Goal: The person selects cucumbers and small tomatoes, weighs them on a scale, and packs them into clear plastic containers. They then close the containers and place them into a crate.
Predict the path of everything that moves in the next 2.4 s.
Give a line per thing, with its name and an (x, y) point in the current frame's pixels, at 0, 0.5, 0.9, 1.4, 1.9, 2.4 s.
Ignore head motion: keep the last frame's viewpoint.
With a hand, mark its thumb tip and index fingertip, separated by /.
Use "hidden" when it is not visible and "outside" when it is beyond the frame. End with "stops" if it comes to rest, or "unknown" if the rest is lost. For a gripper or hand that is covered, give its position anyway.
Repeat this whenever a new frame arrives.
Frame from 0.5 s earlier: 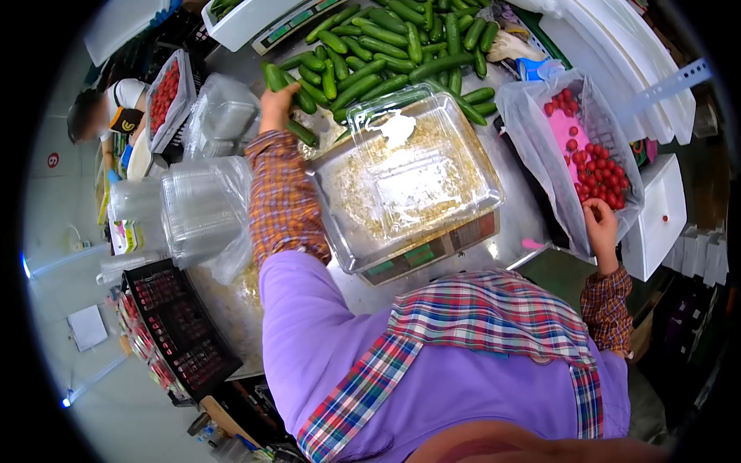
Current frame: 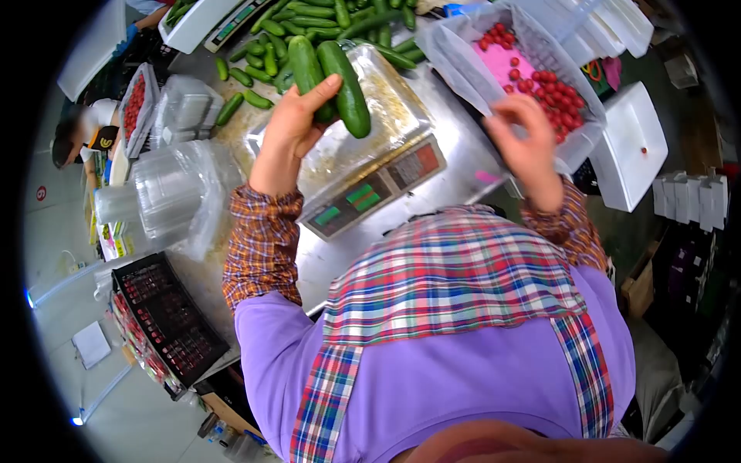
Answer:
pair of green cucumbers: (329, 83) (437, 156) (456, 162) (414, 139) (353, 136) (344, 134)
left hand: (333, 75)/(342, 69) (426, 147)/(436, 139) (467, 164)/(461, 145) (429, 142)/(414, 121) (357, 145)/(352, 121) (340, 138)/(330, 118)
right hand: (492, 120)/(497, 105) (456, 174)/(453, 149) (488, 150)/(477, 133) (481, 130)/(469, 111) (497, 150)/(484, 147) (492, 155)/(480, 153)

